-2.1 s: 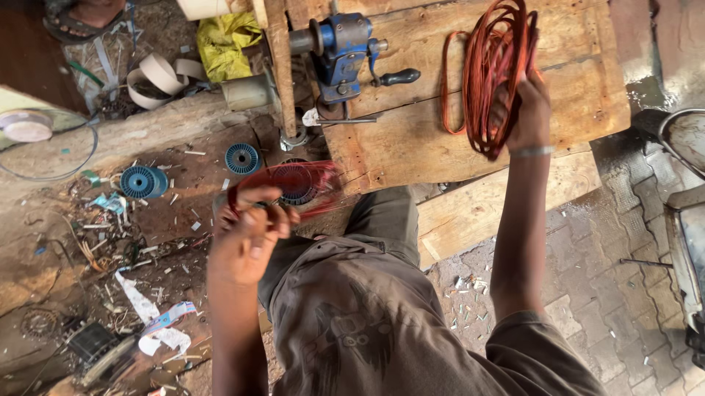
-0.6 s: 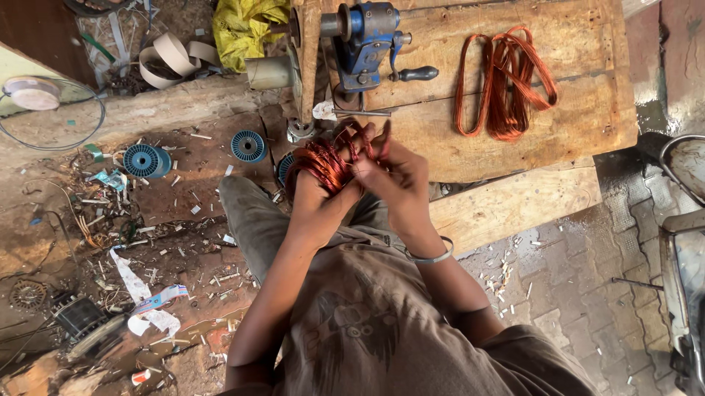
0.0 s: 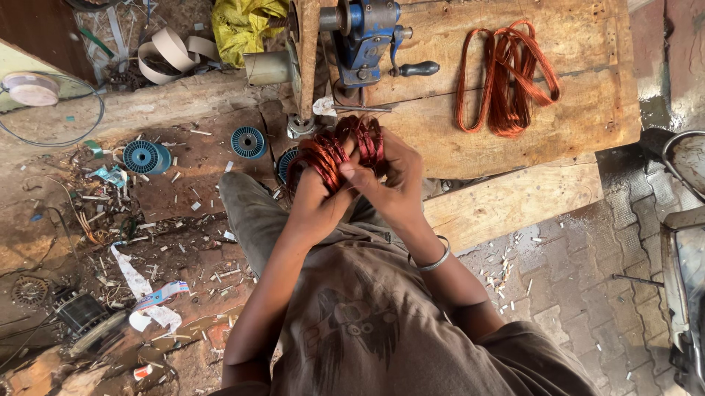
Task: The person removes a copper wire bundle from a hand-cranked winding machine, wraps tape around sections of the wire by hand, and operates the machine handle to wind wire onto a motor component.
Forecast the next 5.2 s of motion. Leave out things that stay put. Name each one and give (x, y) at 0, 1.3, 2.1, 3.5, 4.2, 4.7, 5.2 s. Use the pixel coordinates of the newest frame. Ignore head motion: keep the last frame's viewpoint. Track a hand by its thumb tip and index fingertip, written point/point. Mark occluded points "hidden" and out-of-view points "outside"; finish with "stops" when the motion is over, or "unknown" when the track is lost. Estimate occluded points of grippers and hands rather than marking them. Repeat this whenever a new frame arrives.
reddish copper wire coil bundle: (333, 154) (312, 155) (316, 154) (337, 155) (322, 168) (317, 175) (317, 172)
left hand: (353, 182)/(355, 138) (334, 179)/(339, 154) (339, 156)/(338, 144) (361, 168)/(360, 152) (348, 179)/(347, 163) (357, 187)/(350, 175) (353, 182)/(345, 168)
right hand: (343, 167)/(355, 166) (347, 188)/(349, 166) (405, 182)/(415, 164) (401, 181)/(394, 173) (378, 167)/(380, 163) (385, 166)/(379, 163) (370, 176)/(368, 174)

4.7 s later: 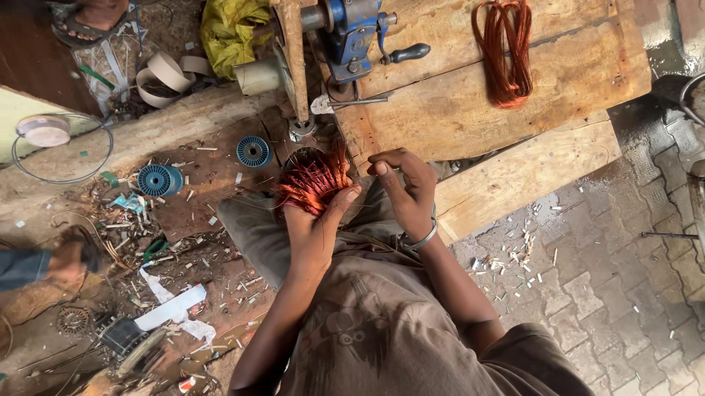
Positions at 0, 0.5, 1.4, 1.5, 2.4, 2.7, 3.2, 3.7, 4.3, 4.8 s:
reddish copper wire coil bundle: (313, 183) (313, 180) (324, 166) (325, 164) (296, 171) (296, 172) (297, 169) (294, 178) (296, 184) (316, 179)
orange copper wire coils: (504, 53) (504, 53) (504, 53) (504, 53) (502, 26) (499, 36) (499, 26) (499, 38) (521, 56) (529, 81)
left hand: (354, 190)/(346, 178) (349, 185)/(340, 172) (364, 173)/(346, 153) (366, 171)/(347, 154) (322, 173)/(304, 158) (311, 171)/(294, 161) (313, 170)/(295, 159) (312, 175)/(294, 165) (313, 183)/(298, 171) (316, 183)/(318, 171)
right hand: (379, 165)/(374, 162) (366, 177)/(364, 174) (376, 162)/(370, 165) (376, 162)/(370, 164) (490, 64)/(503, 51) (511, 51)/(515, 51) (491, 61)/(497, 62) (483, 56)/(492, 67) (500, 71)/(511, 72) (521, 118)/(502, 128)

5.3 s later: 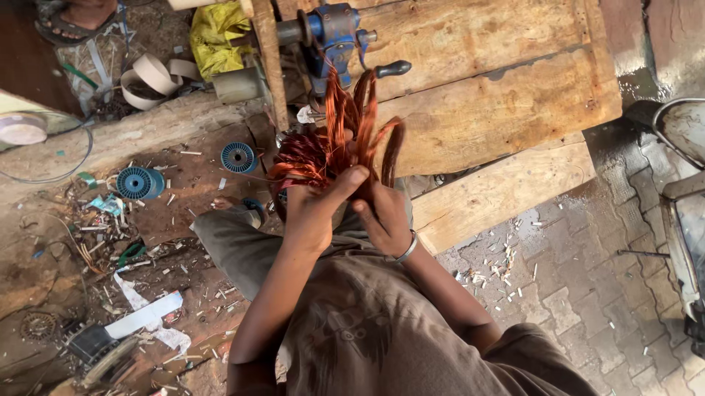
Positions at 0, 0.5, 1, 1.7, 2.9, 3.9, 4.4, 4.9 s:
reddish copper wire coil bundle: (303, 160) (288, 167) (293, 184) (297, 183) (307, 181) (305, 178) (304, 173) (309, 166)
orange copper wire coils: (361, 126) (326, 143) (321, 162) (327, 163) (335, 164) (326, 158) (324, 154) (330, 150)
left hand: (354, 175)/(345, 145) (338, 166)/(332, 156) (341, 189)/(336, 169) (323, 196)/(322, 170) (330, 201)/(319, 176) (323, 204)/(332, 187) (327, 199)/(327, 187) (335, 201)/(338, 180)
right hand: (357, 198)/(358, 185) (348, 203)/(351, 181) (352, 168)/(346, 176) (337, 185)/(339, 176) (334, 187)/(337, 173) (308, 194)/(317, 162) (306, 189)/(318, 152) (313, 192)/(326, 145)

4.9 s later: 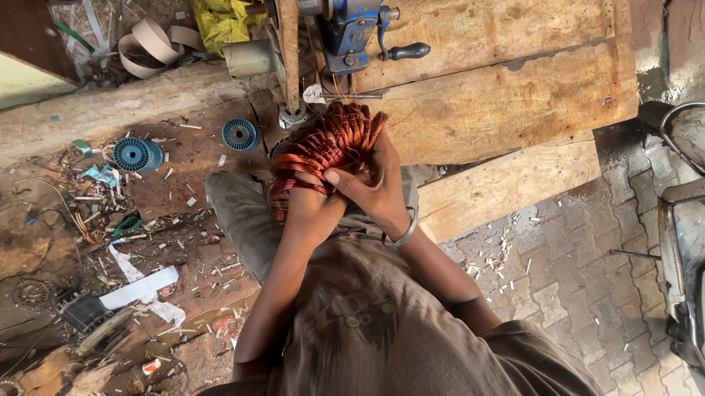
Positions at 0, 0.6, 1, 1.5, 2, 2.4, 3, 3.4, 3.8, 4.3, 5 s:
reddish copper wire coil bundle: (325, 145) (321, 167) (378, 189) (389, 102) (498, 31) (501, 49) (493, 40) stops
blue crank with black handle: (409, 51) (409, 51) (409, 51) (409, 51) (409, 51) (409, 51) (408, 45) (406, 54) (415, 60) (444, 0) outside
wooden winding arm with cylindrical formers: (290, 46) (290, 46) (290, 46) (290, 46) (290, 46) (290, 46) (290, 46) (282, 5) (289, 16) outside outside
left hand: (347, 184)/(351, 162) (345, 176)/(336, 156) (397, 236)/(386, 226) (305, 143)/(314, 139) (359, 145)/(365, 118) (283, 116)/(280, 109) (233, 1)/outside (277, 137)/(296, 150) (290, 157)/(304, 178) (294, 161)/(307, 183) (297, 162)/(312, 183)
right hand: (328, 173)/(343, 125) (372, 161)/(398, 121) (378, 227)/(327, 169) (383, 169)/(373, 146) (489, 87)/(493, 78) (499, 86)/(505, 94) (374, 38)/(378, 37) (377, 46)/(382, 53) (383, 48)/(397, 68) outside outside

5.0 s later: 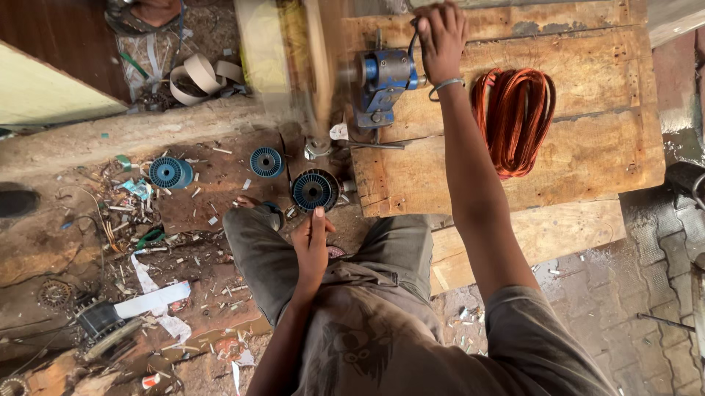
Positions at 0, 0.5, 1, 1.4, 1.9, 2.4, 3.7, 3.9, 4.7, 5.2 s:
blue crank with black handle: (435, 18) (423, 118) (476, 116) (457, 11) (425, 101) (466, 138) (450, 141) (473, 94) (416, 101) (470, 106)
wooden winding arm with cylindrical formers: (319, 68) (311, 81) (315, 98) (318, 75) (325, 80) (301, 101) (305, 96) (305, 90) (322, 70) (307, 88)
right hand: (425, 24)/(421, 13) (417, 125)/(409, 106) (464, 108)/(463, 96) (449, 13)/(450, 3) (409, 97)/(413, 94) (461, 117)/(460, 113) (445, 125)/(442, 121) (470, 76)/(466, 73) (412, 106)/(416, 102) (465, 88)/(457, 87)

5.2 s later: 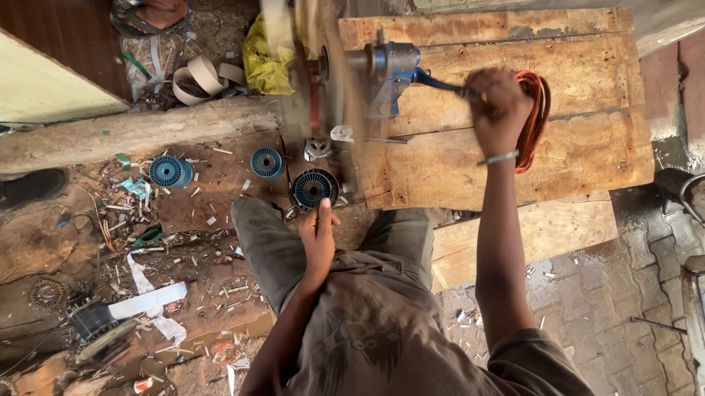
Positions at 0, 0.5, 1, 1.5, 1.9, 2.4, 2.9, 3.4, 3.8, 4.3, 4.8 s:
blue crank with black handle: (483, 92) (441, 26) (441, 121) (482, 43) (436, 28) (443, 127) (483, 42) (432, 56) (441, 128) (476, 33) (432, 65)
right hand: (471, 83)/(465, 82) (429, 30)/(430, 18) (428, 128)/(427, 118) (473, 42)/(470, 27) (428, 29)/(425, 20) (432, 128)/(429, 121) (471, 39)/(470, 28) (421, 62)/(415, 51) (429, 130)/(429, 123) (468, 36)/(468, 21) (420, 69)/(420, 55)

